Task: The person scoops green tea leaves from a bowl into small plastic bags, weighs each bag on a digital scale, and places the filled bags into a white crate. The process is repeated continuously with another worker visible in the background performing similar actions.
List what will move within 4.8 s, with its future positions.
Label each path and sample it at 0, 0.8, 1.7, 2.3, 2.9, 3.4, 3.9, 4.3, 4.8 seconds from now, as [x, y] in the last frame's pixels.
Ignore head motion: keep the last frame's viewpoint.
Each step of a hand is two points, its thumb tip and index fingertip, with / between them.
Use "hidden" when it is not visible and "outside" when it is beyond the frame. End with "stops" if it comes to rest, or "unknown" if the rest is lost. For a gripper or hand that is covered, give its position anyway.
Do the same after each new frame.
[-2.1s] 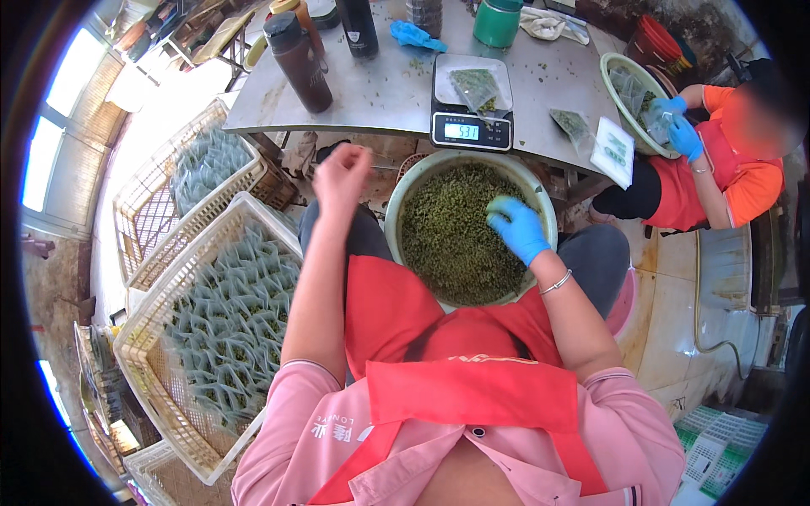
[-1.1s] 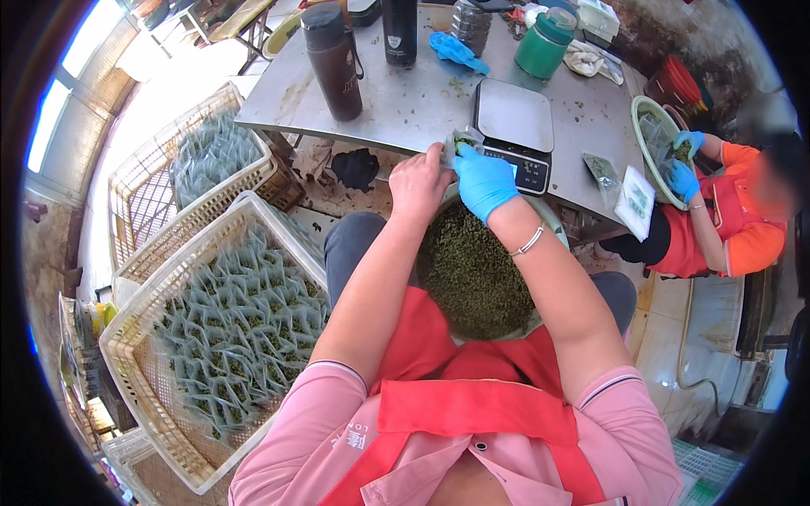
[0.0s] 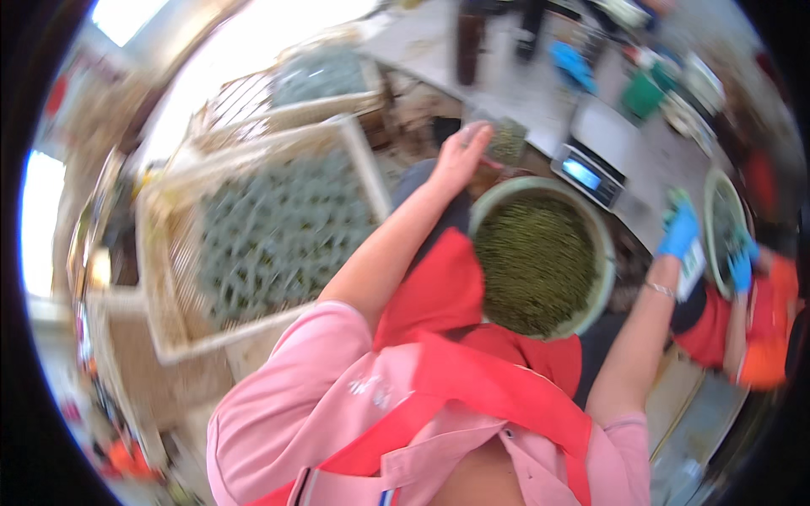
small plastic bag of green tea leaves: [502, 142] [213, 236] hidden hidden hidden hidden hidden hidden hidden
small plastic bag of green tea leaves: [675, 202] [621, 142] [624, 152] stops
left hand: [488, 131]/[491, 127] [212, 241]/[207, 234] [528, 218]/[534, 211] [532, 234]/[542, 224] [556, 236]/[560, 230] [543, 236]/[547, 232] stops
right hand: [680, 200]/[678, 191] [599, 234]/[596, 219] [611, 213]/[618, 184] [602, 214]/[613, 202] [584, 230]/[587, 222] [611, 198]/[621, 179] [612, 224]/[618, 206] [613, 195]/[622, 169] [553, 255]/[560, 249]

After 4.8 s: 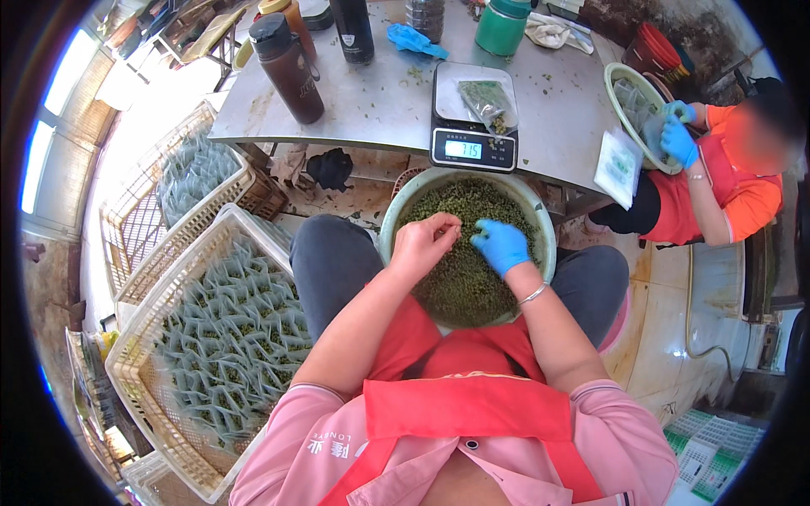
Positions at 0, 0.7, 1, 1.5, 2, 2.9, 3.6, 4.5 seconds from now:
small plastic bag of green tea leaves: [485, 101] [485, 101] [485, 101] [485, 101] [465, 93] [408, 147] [256, 201] [160, 363]
left hand: [454, 232]/[454, 224] [463, 249]/[462, 239] [459, 243]/[456, 235] [408, 160]/[404, 147] [415, 153]/[403, 135] [413, 165]/[388, 133] [235, 225]/[241, 211] [161, 353]/[152, 353]
right hand: [474, 235]/[478, 225] [472, 242]/[469, 235] [488, 240]/[485, 232] [513, 175]/[509, 158] [472, 123]/[466, 109] [463, 165]/[456, 147] [621, 151]/[627, 138] [512, 194]/[508, 173]

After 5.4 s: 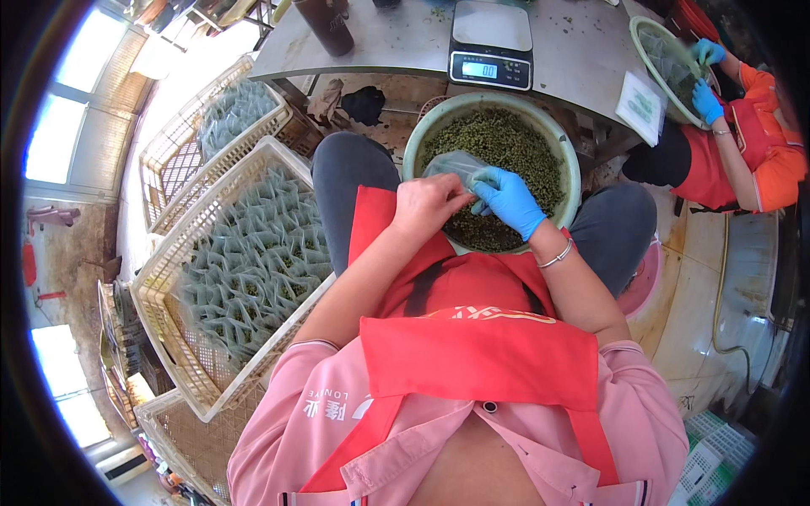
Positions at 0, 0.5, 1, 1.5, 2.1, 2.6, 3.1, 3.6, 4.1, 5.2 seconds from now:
small clear plastic bag: [456, 171] [441, 147] [432, 138] [483, 145] [486, 149] stops
left hand: [466, 197]/[454, 194] [437, 163]/[437, 155] [415, 132]/[413, 131] [470, 141]/[463, 139] [473, 137]/[466, 138] [473, 142]/[466, 137] [472, 141]/[465, 140] [475, 147]/[467, 143] [471, 140]/[468, 141] [473, 139]/[469, 138]
right hand: [471, 188]/[469, 182] [466, 169]/[467, 152] [468, 218]/[456, 193] [539, 119]/[524, 114] [490, 122]/[498, 106] [490, 151]/[486, 135] [495, 142]/[489, 129] [490, 154]/[489, 145] [498, 144]/[485, 114] [502, 139]/[502, 127]

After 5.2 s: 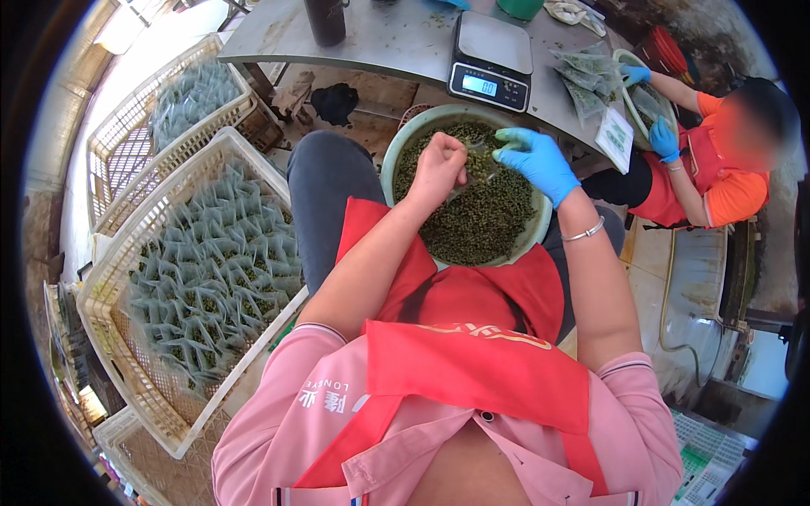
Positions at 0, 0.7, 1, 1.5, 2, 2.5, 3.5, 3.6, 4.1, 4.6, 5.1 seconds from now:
small clear plastic bag: [473, 168] [479, 155] [473, 176] [502, 44] [496, 47] [496, 47] [496, 46] [497, 47] [512, 56] [505, 47] [500, 45]
left hand: [463, 154]/[459, 153] [470, 184]/[461, 139] [471, 189]/[470, 153] [406, 115]/[401, 105] [440, 141]/[438, 132] [464, 163]/[462, 161] [438, 106]/[434, 96] [450, 70]/[445, 58] [519, 47]/[517, 30] [501, 25]/[496, 13] [430, 55]/[428, 48]
right hand: [495, 158]/[493, 145] [505, 152]/[502, 145] [474, 195]/[466, 179] [511, 69]/[510, 54] [464, 147]/[462, 138] [494, 146]/[492, 142] [509, 82]/[515, 72] [504, 77]/[513, 68] [492, 70]/[505, 67] [518, 112]/[520, 112] [506, 108]/[515, 88]

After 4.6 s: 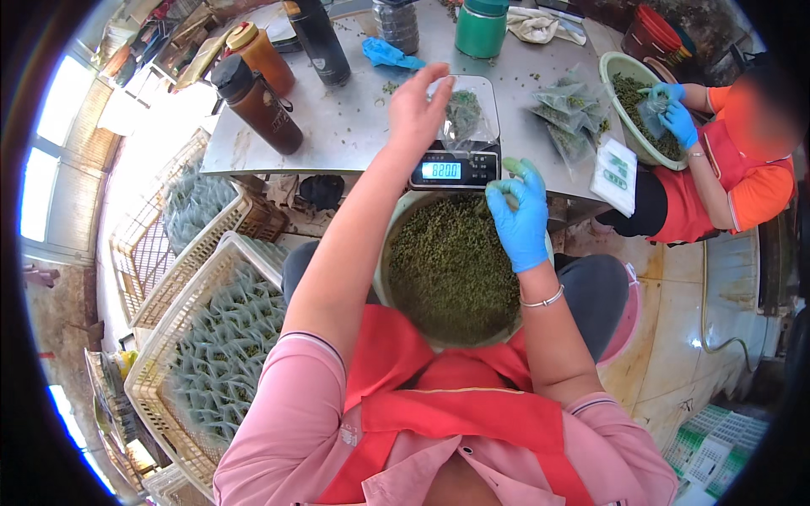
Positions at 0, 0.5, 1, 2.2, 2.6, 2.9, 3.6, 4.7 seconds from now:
small clear plastic bag: [462, 115] [455, 116] [455, 116] [382, 167] [373, 161] [265, 210] [174, 388] hidden
small plastic bag of green tea leaves: hidden [560, 100] [560, 100] [560, 100] [541, 91] [441, 122] [432, 115] [461, 121]
left hand: [452, 89]/[445, 73] [381, 152]/[380, 140] [375, 165]/[371, 153] [392, 181]/[372, 156] [379, 170]/[359, 161] [259, 216]/[262, 207] [172, 384]/[167, 384] [459, 212]/[468, 168]
right hand: [489, 193]/[492, 191] [479, 187]/[486, 158] [471, 180]/[476, 163] [455, 162]/[449, 138] [542, 95]/[548, 78] [459, 157]/[457, 127] [476, 219]/[467, 202] [479, 151]/[485, 138]

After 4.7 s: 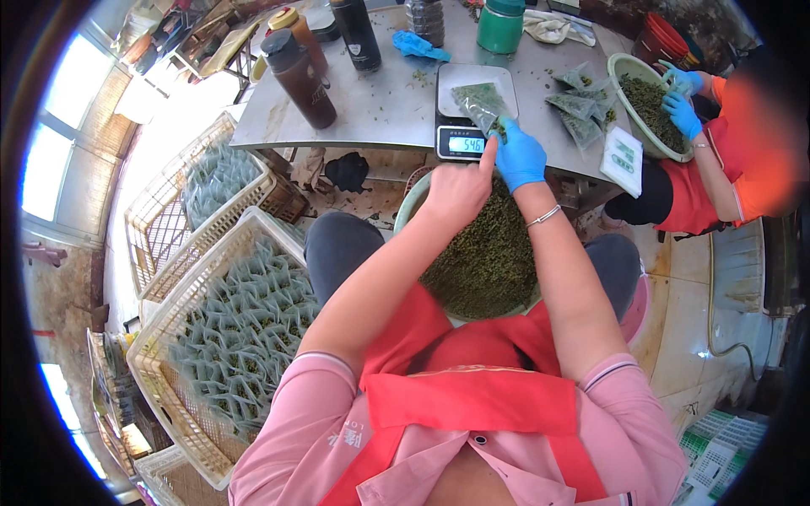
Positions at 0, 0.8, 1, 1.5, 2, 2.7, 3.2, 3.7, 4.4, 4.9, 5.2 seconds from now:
small plastic bag of green tea leaves: [480, 104] [478, 103] [478, 106] [478, 106] [477, 106] [475, 104] [406, 133] [426, 139] [405, 140] [171, 307] [168, 391]
small plastic bag of green tea leaves: [573, 106] [573, 106] [573, 106] [573, 106] [573, 106] [573, 106] [573, 106] [573, 106] [559, 96] [467, 101] [467, 101]
left hand: [479, 183]/[488, 142] [478, 153]/[485, 136] [473, 201]/[478, 185] [470, 240]/[461, 241] [479, 248]/[468, 240] [448, 184]/[451, 167] [418, 156]/[400, 135] [417, 167]/[411, 139] [414, 151]/[392, 140] [178, 314]/[168, 309] [160, 390]/[161, 395]
right hand: [496, 131]/[501, 121] [509, 187]/[507, 190] [490, 207]/[491, 202] [474, 227]/[479, 228] [501, 163]/[499, 141] [498, 154]/[500, 135] [424, 149]/[419, 140] [424, 171]/[419, 164] [564, 92]/[561, 81] [520, 150]/[514, 133] [487, 180]/[476, 164]

